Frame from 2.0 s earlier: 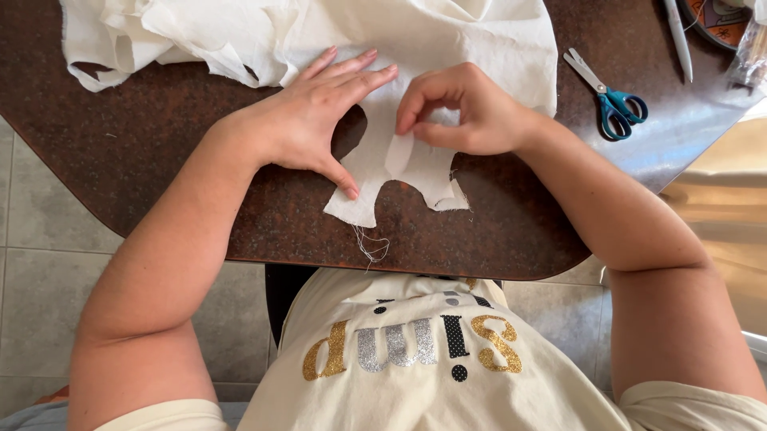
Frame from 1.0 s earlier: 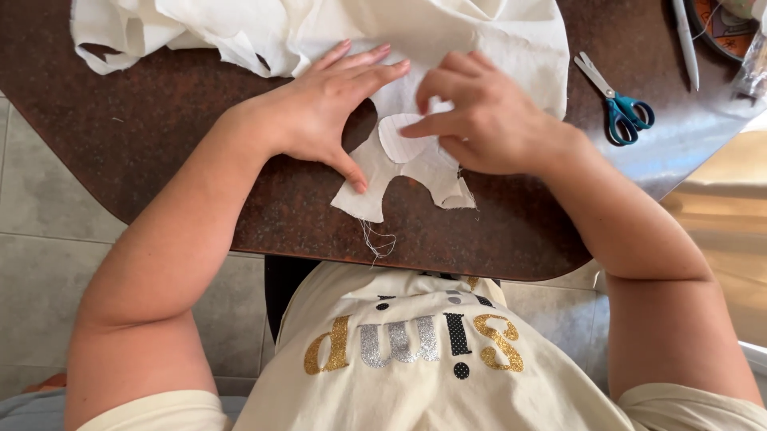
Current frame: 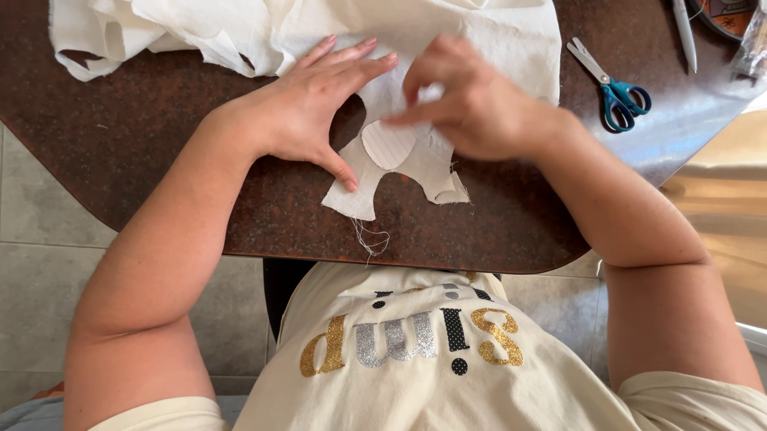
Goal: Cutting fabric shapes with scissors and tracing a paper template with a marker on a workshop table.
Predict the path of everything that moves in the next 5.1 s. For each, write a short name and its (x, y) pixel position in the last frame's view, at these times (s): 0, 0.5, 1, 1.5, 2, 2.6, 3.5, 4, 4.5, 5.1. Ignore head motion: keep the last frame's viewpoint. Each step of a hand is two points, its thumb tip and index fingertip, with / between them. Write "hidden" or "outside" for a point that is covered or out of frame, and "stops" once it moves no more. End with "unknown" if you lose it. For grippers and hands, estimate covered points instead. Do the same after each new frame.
petal-shaped paper template: (388, 144) (388, 144) (389, 142) (389, 143) (406, 151) (392, 139) (436, 131) (431, 157) (429, 147) (427, 147)
left hand: (353, 194)/(396, 60) (355, 194)/(397, 60) (353, 193)/(397, 61) (354, 195)/(397, 60) (355, 195)/(396, 59) (355, 195)/(397, 60) (420, 213)/(419, 75) (423, 189)/(439, 168) (423, 205)/(430, 178) (421, 200)/(424, 175)
right hand: (422, 99)/(384, 122) (417, 98)/(393, 103) (412, 109)/(387, 119) (393, 154)/(384, 116) (404, 147)/(398, 133) (390, 125)/(393, 114) (457, 118)/(465, 122) (446, 137)/(460, 134) (446, 139)/(457, 122) (692, 29)/(714, 36)

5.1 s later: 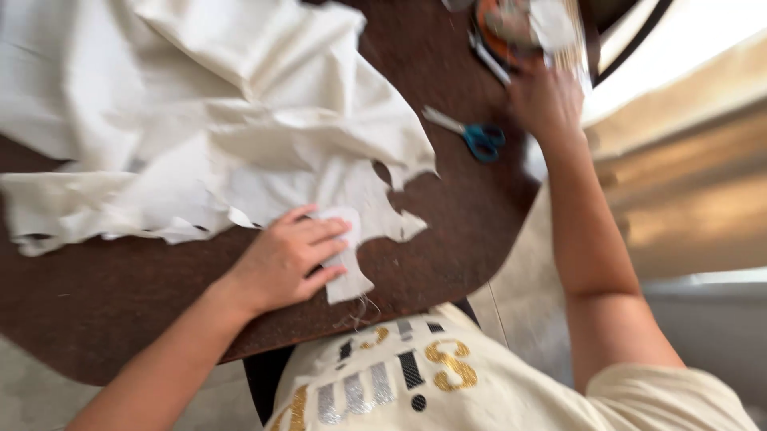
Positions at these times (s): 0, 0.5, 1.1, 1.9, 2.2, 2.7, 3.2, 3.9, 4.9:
white and black marker pen: (491, 62) (507, 59) (357, 185) (358, 197) (359, 196) (372, 166) (358, 188) (355, 188) (377, 170)
left hand: (345, 271)/(343, 250) (368, 277)/(349, 240) (370, 279)/(347, 240) (365, 275)/(345, 242) (362, 277)/(347, 240) (361, 284)/(349, 242) (360, 286)/(345, 240) (367, 284)/(349, 240) (368, 277)/(353, 223)
right hand: (506, 81)/(525, 79) (493, 70)/(487, 69) (336, 209)/(325, 201) (337, 225)/(333, 222) (339, 227)/(333, 226) (348, 197)/(340, 192) (335, 213)/(327, 208) (334, 211)/(325, 204) (361, 194)/(355, 199)

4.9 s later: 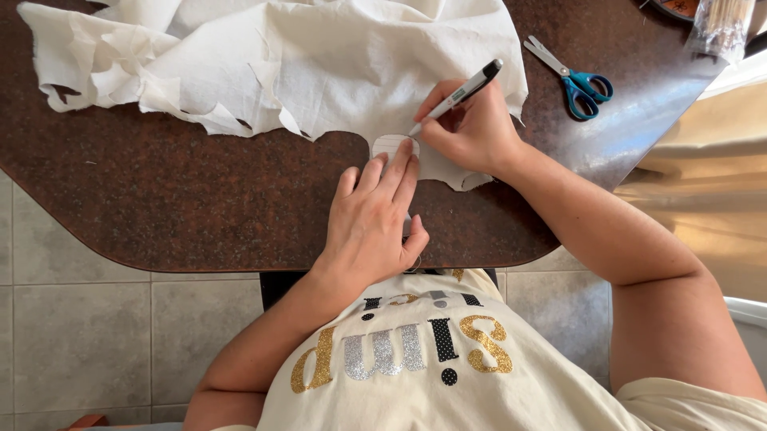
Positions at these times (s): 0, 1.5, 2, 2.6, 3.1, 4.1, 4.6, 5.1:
large white fabric: (309, 43) (309, 43) (309, 43) (309, 43) (309, 43) (306, 46) (306, 61) (306, 61)
white and black marker pen: (457, 97) (481, 99) (470, 109) (445, 158) (454, 153) (612, 18) (455, 145) (405, 152)
left hand: (416, 219)/(415, 155) (412, 202)/(413, 157) (414, 202)/(412, 158) (411, 210)/(396, 123) (398, 190)/(357, 147) (383, 215)/(372, 138) (373, 219)/(347, 145) (368, 241)/(363, 112)
right hand: (429, 123)/(421, 126) (447, 120)/(440, 127) (437, 134)/(435, 128) (411, 175)/(406, 173) (420, 143)/(411, 134) outside (393, 165)/(395, 161) (386, 159)/(377, 158)

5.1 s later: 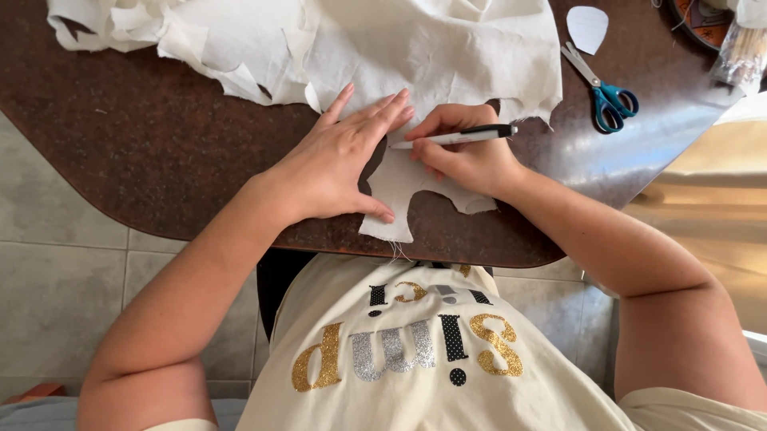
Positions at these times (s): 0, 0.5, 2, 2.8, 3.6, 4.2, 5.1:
large white fabric: (343, 36) (343, 36) (343, 36) (356, 24) (363, 3) (361, 38) (363, 49)
white and black marker pen: (455, 138) (455, 143) (573, 78) (649, 31) stops
blue-handled scissors: (600, 89) (600, 89) (600, 89) (612, 116) outside (629, 214) (560, 210)
left hand: (391, 226)/(409, 92) (390, 227)/(408, 94) (383, 161)/(367, 135) (417, 190)/(438, 143) (575, 154)/(608, 74) (562, 164)/(587, 82) (542, 181)/(575, 108)
right hand: (422, 145)/(412, 142) (416, 149)/(408, 144) (569, 97)/(599, 116) (621, 141)/(630, 128) (679, 230)/(666, 198) (617, 258)/(577, 243) (548, 245)/(525, 249)

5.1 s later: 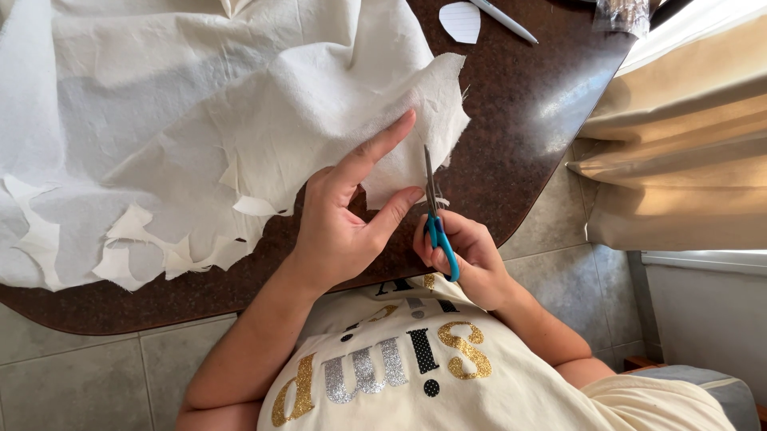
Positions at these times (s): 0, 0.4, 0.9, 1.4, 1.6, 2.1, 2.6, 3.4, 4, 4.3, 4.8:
large white fabric: (228, 120) (230, 121) (230, 125) (230, 127) (227, 125) (210, 135) (202, 141) (196, 151) (186, 159) (185, 166) (182, 170)
blue-handled scissors: (435, 218) (434, 218) (435, 218) (435, 217) (431, 222) (419, 227) (414, 229) (411, 231) (406, 237) (401, 239) (397, 237)
left hand: (416, 193)/(408, 124) (417, 197)/(410, 128) (417, 203)/(413, 136) (415, 206)/(413, 139) (416, 204)/(405, 147) (400, 195)/(377, 137) (393, 200)/(367, 139) (388, 216)/(372, 156) (376, 227)/(365, 156) (369, 233)/(355, 149) (369, 239)/(356, 152)
right hand: (436, 253)/(433, 256) (435, 254)/(435, 259) (435, 255)/(434, 258) (437, 252)/(438, 257) (432, 259)/(430, 264) (423, 265)/(426, 267) (416, 268)/(426, 268) (413, 271)/(423, 270) (414, 277)/(425, 274) (412, 279)/(423, 273) (408, 276)/(422, 267)

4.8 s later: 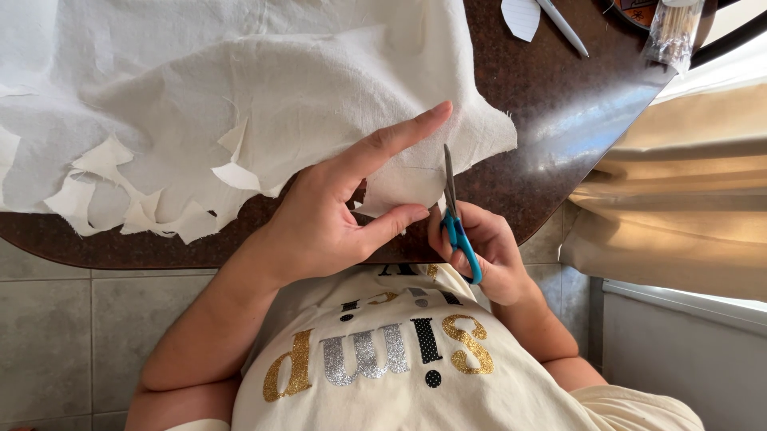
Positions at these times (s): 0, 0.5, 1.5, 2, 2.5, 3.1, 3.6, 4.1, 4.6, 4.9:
large white fabric: (246, 93) (234, 93) (194, 92) (126, 96) (117, 108) (123, 87) (125, 87) (123, 91) (130, 89) (132, 81)
blue-handled scissors: (452, 215) (463, 222) (450, 214) (403, 223) (381, 223) (397, 228) stops
left hand: (422, 212)/(441, 116) (403, 227)/(426, 118) (374, 243)/(408, 131) (339, 220)/(328, 168) (338, 228)/(315, 161) (360, 231)/(340, 167) (360, 233)/(340, 168) (359, 234)/(342, 170) (363, 244)/(366, 180) (354, 263)/(378, 194)
right hand: (453, 258)/(457, 253) (482, 263)/(489, 257) (476, 250)/(495, 237) (428, 264)/(429, 262) (396, 266)/(404, 254) (416, 271)/(433, 254) (418, 264)/(435, 249) (418, 265)/(435, 253) (425, 263)/(448, 243) (425, 262)/(450, 236)

